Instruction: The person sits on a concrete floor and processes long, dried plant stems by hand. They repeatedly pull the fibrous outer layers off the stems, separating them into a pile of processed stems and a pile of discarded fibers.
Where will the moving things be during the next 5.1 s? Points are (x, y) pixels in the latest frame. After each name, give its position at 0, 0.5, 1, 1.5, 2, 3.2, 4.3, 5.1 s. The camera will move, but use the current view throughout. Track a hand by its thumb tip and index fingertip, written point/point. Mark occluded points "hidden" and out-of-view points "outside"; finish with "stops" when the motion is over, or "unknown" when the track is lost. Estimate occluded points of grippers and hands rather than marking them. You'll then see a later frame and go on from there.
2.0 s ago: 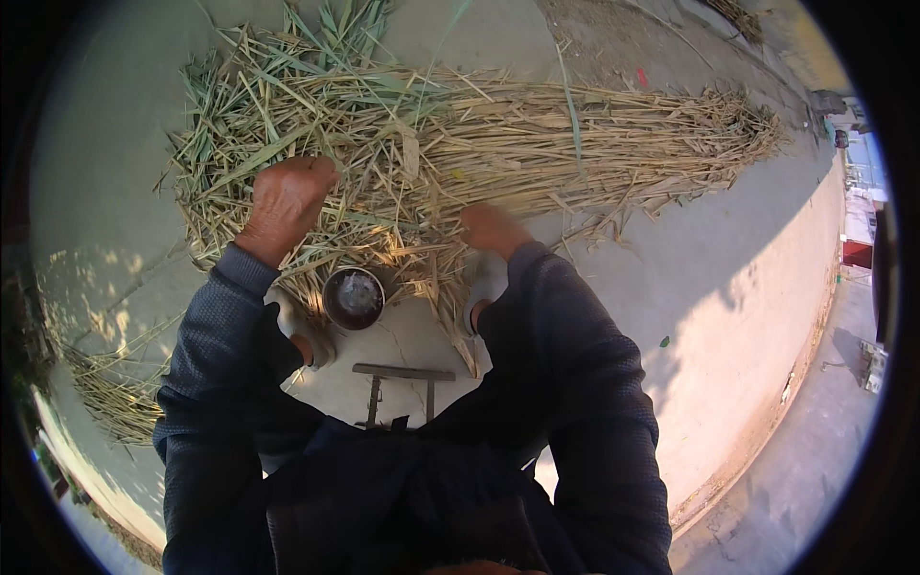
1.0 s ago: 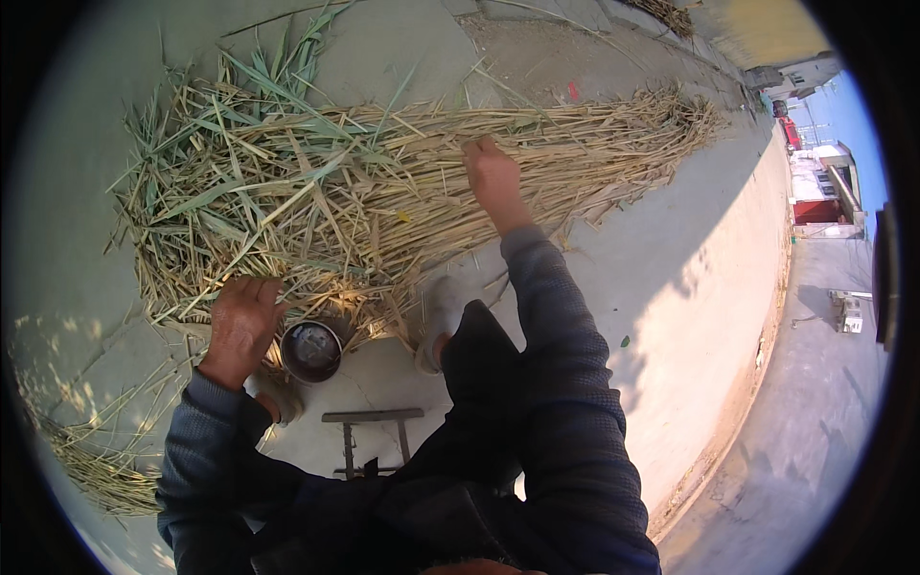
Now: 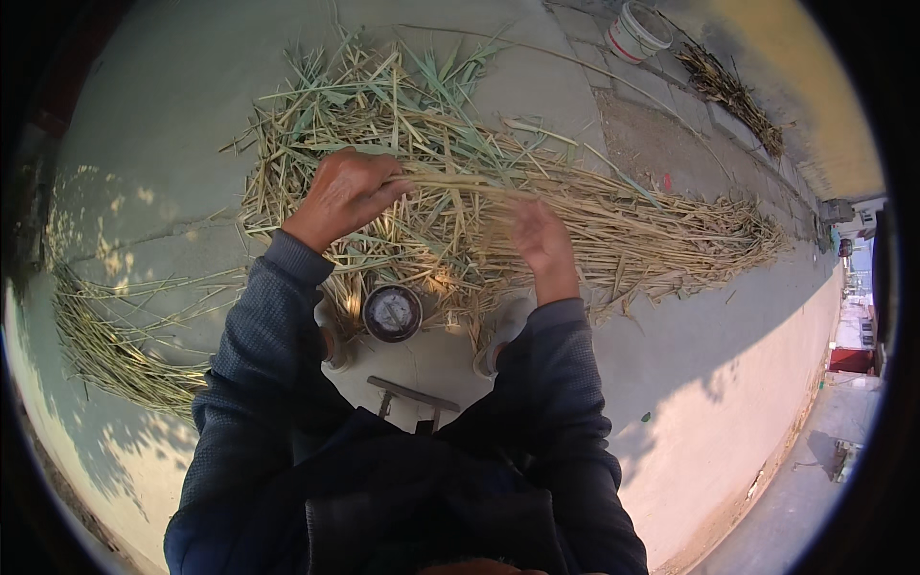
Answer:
long reed stem with green core: (529, 196) (497, 196) (532, 194) (518, 202) (488, 193) (503, 198) (447, 177) (479, 176)
left hand: (405, 189)/(390, 183) (391, 159)/(381, 132) (396, 179)/(386, 166) (395, 135)/(374, 118) (440, 194)/(424, 185) (427, 188)/(413, 179) (423, 182)/(406, 180) (415, 178)/(393, 175)
right hand: (539, 198)/(530, 202) (499, 190)/(492, 192) (510, 182)/(502, 185) (480, 187)/(469, 195) (478, 185)/(465, 187) (498, 187)/(484, 193) (595, 185)/(579, 179) (544, 176)/(532, 181)

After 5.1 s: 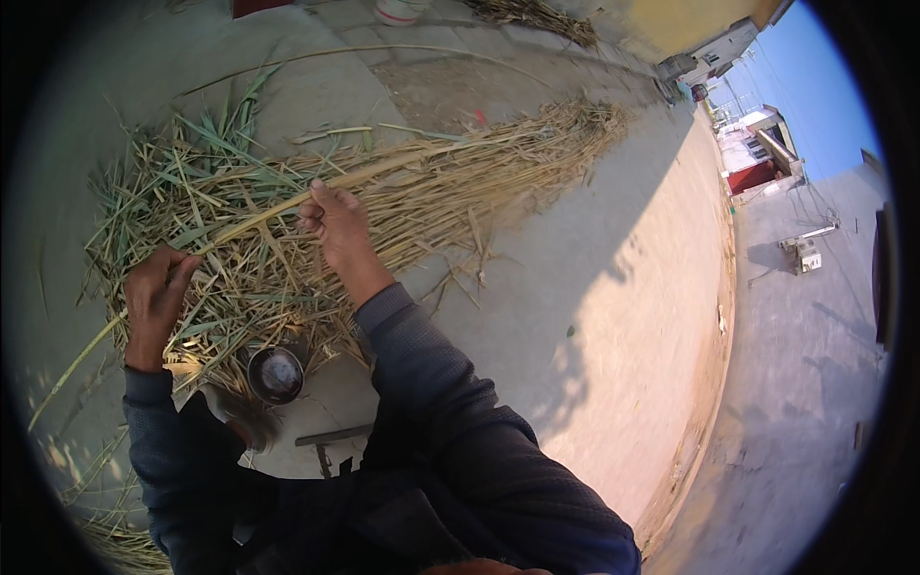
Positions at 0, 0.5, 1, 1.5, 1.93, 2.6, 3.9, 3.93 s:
long reed stem with green core: (252, 223) (245, 240) (222, 259) (206, 255) (188, 264) (189, 266) (157, 273) (157, 275)
left hand: (196, 259)/(181, 267) (211, 275)/(202, 280) (213, 272)/(209, 282) (201, 265)/(186, 276) (184, 271)/(168, 287) (198, 275)/(182, 267) (128, 294)/(123, 312) (129, 296)/(124, 312)
right hand: (312, 187)/(308, 196) (274, 205)/(272, 217) (277, 210)/(270, 211) (304, 191)/(302, 208) (342, 175)/(331, 185) (305, 196)/(299, 197) (342, 181)/(341, 184) (338, 181)/(338, 184)

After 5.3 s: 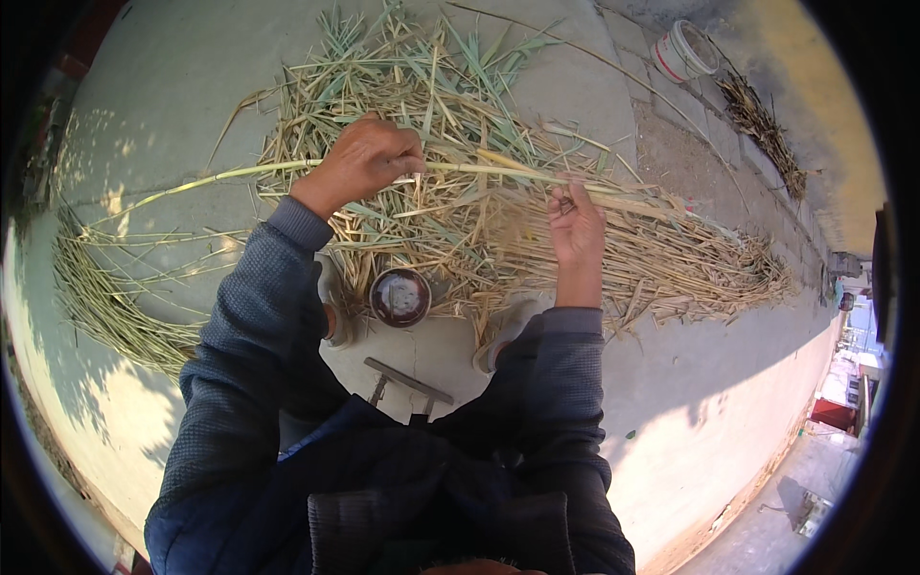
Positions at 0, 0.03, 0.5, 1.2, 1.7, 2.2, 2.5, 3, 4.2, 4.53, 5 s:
long reed stem with green core: (402, 165) (403, 165) (409, 166) (377, 145) (349, 144) (365, 152) (392, 162) (429, 162) (420, 178) (417, 160) (402, 128)
dry tan leaf sheath: (575, 184) (575, 186) (574, 203) (553, 233) hidden hidden hidden hidden hidden hidden hidden
green reed leaf with sheath: hidden hidden hidden hidden hidden hidden hidden hidden hidden (584, 190) (573, 206)
left hand: (422, 167)/(412, 160) (417, 167)/(409, 159) (431, 176)/(417, 170) (415, 148)/(396, 139) (393, 154)/(379, 140) (423, 169)/(413, 159) (407, 119)/(395, 117) (403, 167)/(392, 158) (462, 186)/(453, 176) (431, 167)/(424, 161) (413, 132)/(404, 129)
right hand: (571, 179)/(569, 174) (573, 180)/(570, 175) (567, 193)/(556, 190) (536, 229)/(530, 231) (439, 181)/(450, 172) (542, 182)/(535, 177) (541, 179)/(535, 174) (558, 177)/(552, 173) (533, 176)/(528, 172) (552, 180)/(548, 176) (528, 206)/(527, 205)

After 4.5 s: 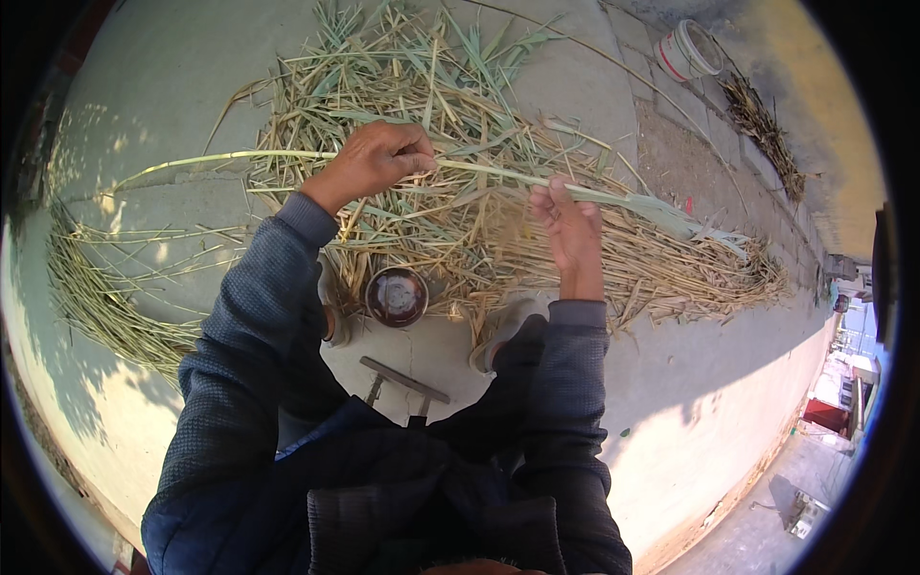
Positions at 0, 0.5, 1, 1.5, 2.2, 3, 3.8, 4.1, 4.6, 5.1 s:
long reed stem with green core: (417, 161) (401, 127) (386, 142) (401, 167) (401, 154) (429, 187) (389, 187) (395, 172) (385, 174) (293, 189)
green reed leaf with sheath: (589, 196) (576, 210) hidden hidden hidden hidden hidden hidden hidden hidden
green leafy reed tip: hidden hidden hidden hidden hidden hidden hidden hidden (616, 202) (567, 101)
left hand: (432, 169)/(424, 162) (413, 132)/(404, 129) (396, 146)/(386, 141) (420, 179)/(410, 167) (399, 160)/(390, 159) (484, 185)/(474, 181) (420, 174)/(410, 160) (444, 182)/(440, 168) (419, 164)/(409, 148) (417, 201)/(404, 190)
right hand: (556, 184)/(552, 179) (530, 208)/(528, 206) (481, 163)/(476, 156) (516, 160)/(511, 154) (570, 166)/(564, 159) (530, 171)/(513, 174) (563, 174)/(549, 174) (527, 177)/(520, 174) (522, 180)/(519, 177) (499, 230)/(503, 224)

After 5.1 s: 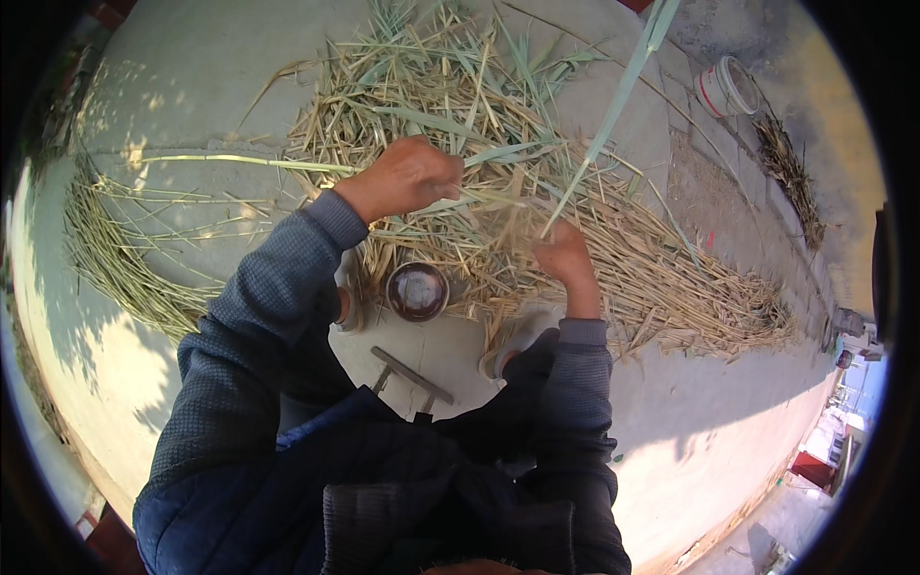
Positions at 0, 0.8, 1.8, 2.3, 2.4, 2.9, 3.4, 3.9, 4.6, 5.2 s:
long reed stem with green core: (338, 168) (315, 183) (110, 225) hidden hidden hidden hidden hidden hidden hidden
left hand: (459, 198)/(448, 186) (439, 138)/(418, 128) (197, 220)/(197, 216) (282, 210)/(266, 204) (345, 194)/(331, 184) (389, 251)/(394, 228) (394, 261)/(402, 239) (406, 266)/(416, 245) (411, 263)/(416, 243) (402, 266)/(413, 244)
right hand: (531, 238)/(535, 233) (522, 186)/(513, 183) (548, 203)/(542, 202) (480, 244)/(479, 242) (468, 255)/(468, 253) (398, 304)/(402, 291) (480, 229)/(478, 234) (558, 272)/(567, 265) (585, 264)/(586, 276) (599, 280)/(599, 283)

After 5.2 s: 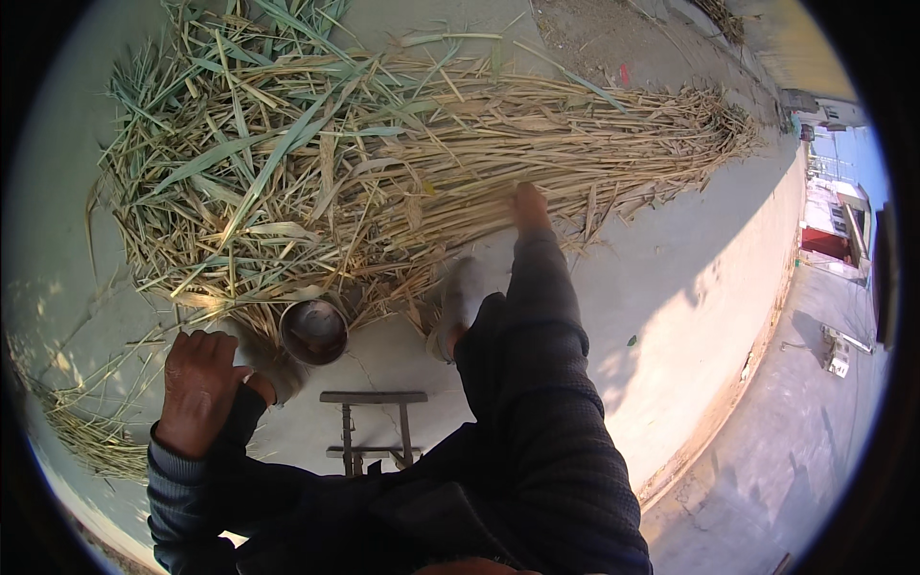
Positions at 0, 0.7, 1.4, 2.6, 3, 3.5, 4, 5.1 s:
long dry tan reed stem: (520, 191) (474, 158) (369, 191) (329, 222) (272, 225) (277, 248) (240, 231) (246, 245)
left hand: (243, 379)/(231, 357) (273, 333)/(237, 301) (214, 283)/(200, 270) (242, 283)/(216, 272) (203, 280)/(187, 267) (269, 280)/(251, 261) (196, 227)/(201, 236) (237, 267)/(227, 260)
right hand: (511, 185)/(513, 189) (517, 116)/(513, 130) (474, 161)/(467, 141) (465, 136)/(449, 146) (517, 139)/(498, 131) (462, 140)/(444, 146) (447, 156)/(422, 144) (450, 151)/(428, 133)

